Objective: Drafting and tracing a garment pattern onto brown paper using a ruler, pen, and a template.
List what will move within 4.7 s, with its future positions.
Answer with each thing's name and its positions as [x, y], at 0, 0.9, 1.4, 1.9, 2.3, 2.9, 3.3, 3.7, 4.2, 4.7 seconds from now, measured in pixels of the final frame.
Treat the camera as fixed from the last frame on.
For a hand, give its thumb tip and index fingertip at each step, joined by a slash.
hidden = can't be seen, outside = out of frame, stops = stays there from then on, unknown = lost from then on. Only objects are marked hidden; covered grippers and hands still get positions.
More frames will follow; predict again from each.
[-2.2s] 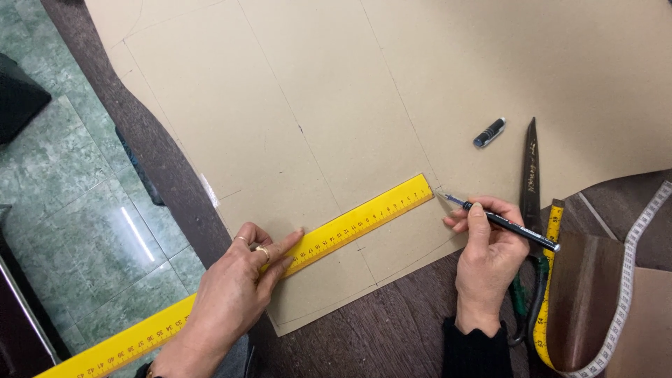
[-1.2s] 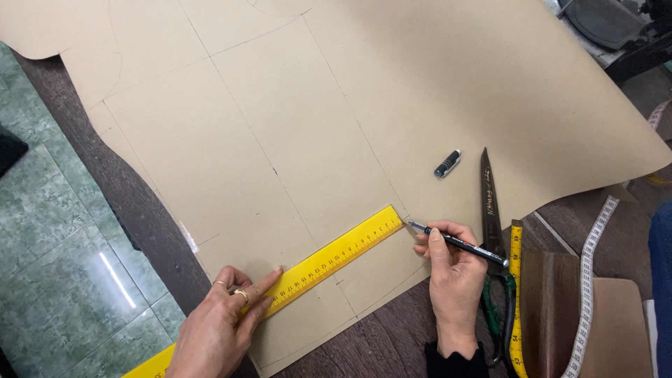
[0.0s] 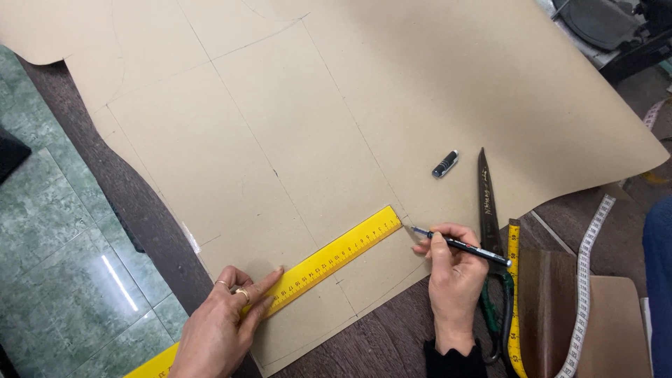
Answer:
yellow ruler: [262, 305] [212, 294] [63, 163] [259, 194] [346, 116] [115, 246] [129, 195] [254, 260] [232, 292] [230, 294]
black pen: [462, 246] [481, 251] [258, 311] [357, 213] [461, 163] [247, 313] [371, 229] [442, 220] [445, 228] [450, 235]
left hand: [267, 302]/[280, 272] [217, 286]/[221, 250] [117, 199]/[111, 206] [306, 352]/[325, 313] [300, 336]/[310, 328] [172, 275]/[179, 257] [134, 228]/[136, 208] [237, 269]/[241, 256] [248, 277]/[235, 283] [250, 276]/[238, 284]
right hand: [436, 234]/[433, 230] [467, 233]/[459, 217] [193, 353]/[232, 270] [323, 232]/[321, 190] [402, 176]/[415, 137] [225, 329]/[223, 293] [366, 239]/[358, 223] [428, 213]/[432, 214] [423, 221]/[425, 212] [425, 222]/[429, 222]

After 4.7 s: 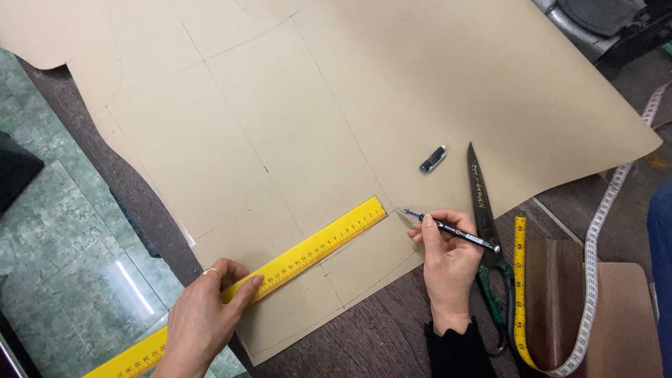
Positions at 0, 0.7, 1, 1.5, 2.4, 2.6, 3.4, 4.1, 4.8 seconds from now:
yellow ruler: [236, 295] [234, 296] [235, 294] [174, 197] [413, 233] [411, 226] [405, 214] stops
black pen: [450, 229] [451, 228] [452, 228] [439, 215] [444, 200] [438, 192] [390, 200] stops
left hand: [255, 278]/[244, 286] [256, 276]/[245, 284] [257, 274]/[246, 283] [158, 183]/[163, 200] [314, 354]/[307, 306] [325, 350]/[311, 298] [337, 348]/[308, 292] stops
right hand: [425, 217]/[429, 217] [426, 216]/[424, 214] [425, 216]/[425, 214] [421, 206]/[410, 192] [411, 215]/[426, 211] [407, 203]/[419, 195] [360, 206]/[376, 203] [361, 201]/[377, 200] [363, 200]/[378, 197]

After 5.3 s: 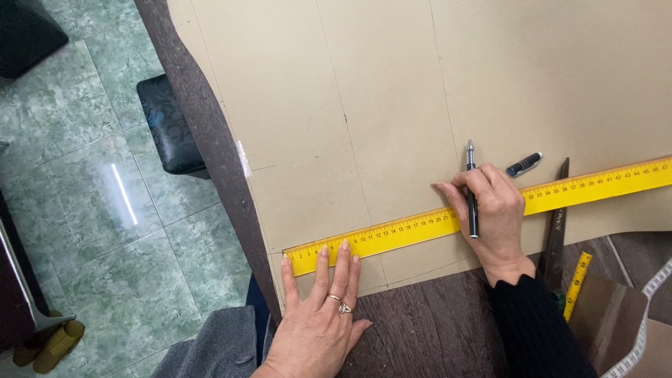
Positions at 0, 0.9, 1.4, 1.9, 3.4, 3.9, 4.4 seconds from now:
yellow ruler: [483, 213] [479, 212] [478, 212] [476, 213] [465, 220] [482, 233] [296, 310]
black pen: [471, 190] [473, 189] [472, 189] [486, 182] [296, 183] [490, 242] [383, 317]
left hand: [369, 327]/[359, 259] [368, 326]/[359, 257] [364, 305]/[357, 255] [349, 297]/[355, 256] [348, 300]/[353, 267] [334, 279]/[323, 261] [140, 273]/[113, 283]
right hand: [437, 184]/[455, 187] [438, 182]/[458, 188] [437, 182]/[455, 187] [454, 176]/[463, 176] [267, 205]/[274, 204] [452, 256]/[453, 217] [359, 336]/[361, 295]

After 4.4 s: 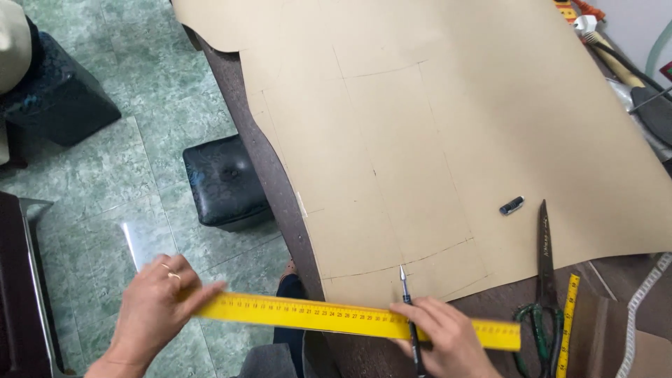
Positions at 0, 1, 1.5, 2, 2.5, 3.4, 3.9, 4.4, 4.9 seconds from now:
yellow ruler: [341, 319] [365, 175] [317, 282] [320, 283] [310, 287] [323, 280] [326, 280] [323, 279] [184, 225]
black pen: [412, 323] [552, 292] [525, 256] [524, 261] [524, 262] [519, 268] [516, 267] [531, 257] [519, 264]
left hand: [221, 289]/[197, 299] [351, 183]/[345, 212] [326, 278]/[311, 278] [335, 278]/[307, 282] [337, 278]/[308, 280] [337, 275]/[306, 281] [337, 277]/[306, 280] [333, 272]/[315, 277] [173, 220]/[182, 222]
right hand: [392, 342]/[392, 305] [535, 276]/[536, 257] [515, 243]/[507, 232] [507, 246]/[503, 240] [505, 246]/[501, 242] [499, 252]/[493, 252] [496, 252]/[487, 251] [524, 245]/[512, 236] [511, 245]/[503, 237]

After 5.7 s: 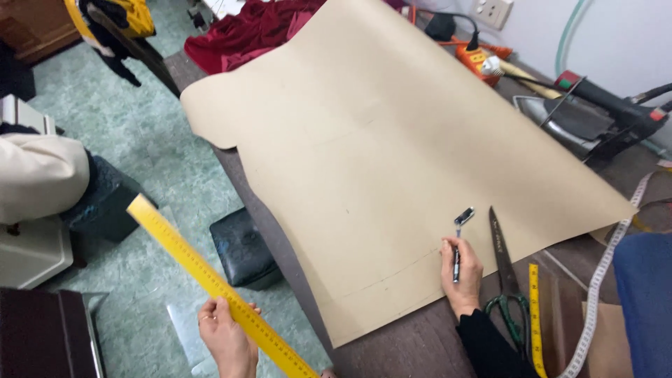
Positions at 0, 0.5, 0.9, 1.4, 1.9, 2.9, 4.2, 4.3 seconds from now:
yellow ruler: [233, 305] [333, 233] [358, 188] [389, 200] [399, 190] stops
black pen: [457, 254] [457, 256] [426, 273] [426, 281] [442, 284] [449, 286] stops
left hand: [216, 300]/[220, 303] [319, 212]/[313, 215] [350, 177]/[350, 179] [359, 146]/[363, 128] [369, 143]/[369, 121] stops
right hand: [447, 245]/[444, 243] [445, 243]/[443, 241] [406, 263]/[420, 253] [413, 271]/[430, 256] [427, 269]/[448, 264] [435, 269]/[457, 269] stops

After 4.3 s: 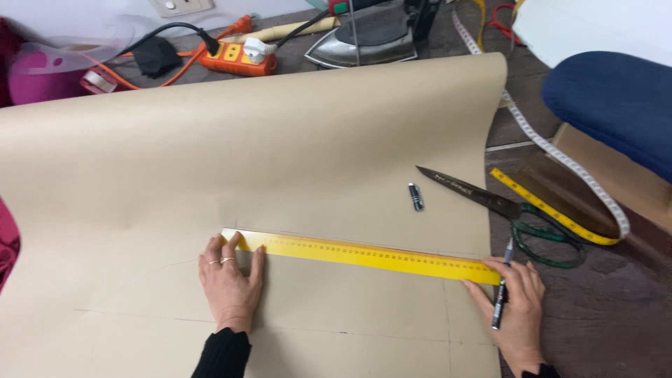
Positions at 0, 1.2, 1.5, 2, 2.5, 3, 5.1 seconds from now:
yellow ruler: [359, 254] [361, 255] [366, 255] [355, 257] [357, 257] [364, 261] [275, 263]
black pen: [503, 282] [505, 285] [506, 284] [497, 288] [498, 288] [500, 294] [317, 205]
left hand: [260, 250]/[238, 236] [261, 249]/[238, 236] [265, 250]/[240, 235] [263, 250]/[239, 236] [262, 250]/[240, 234] [262, 252]/[238, 232] [262, 269]/[232, 249]
right hand: [469, 282]/[486, 263] [470, 282]/[487, 264] [471, 284]/[490, 263] [461, 289]/[481, 269] [463, 287]/[482, 269] [463, 289]/[484, 272] [325, 206]/[329, 193]

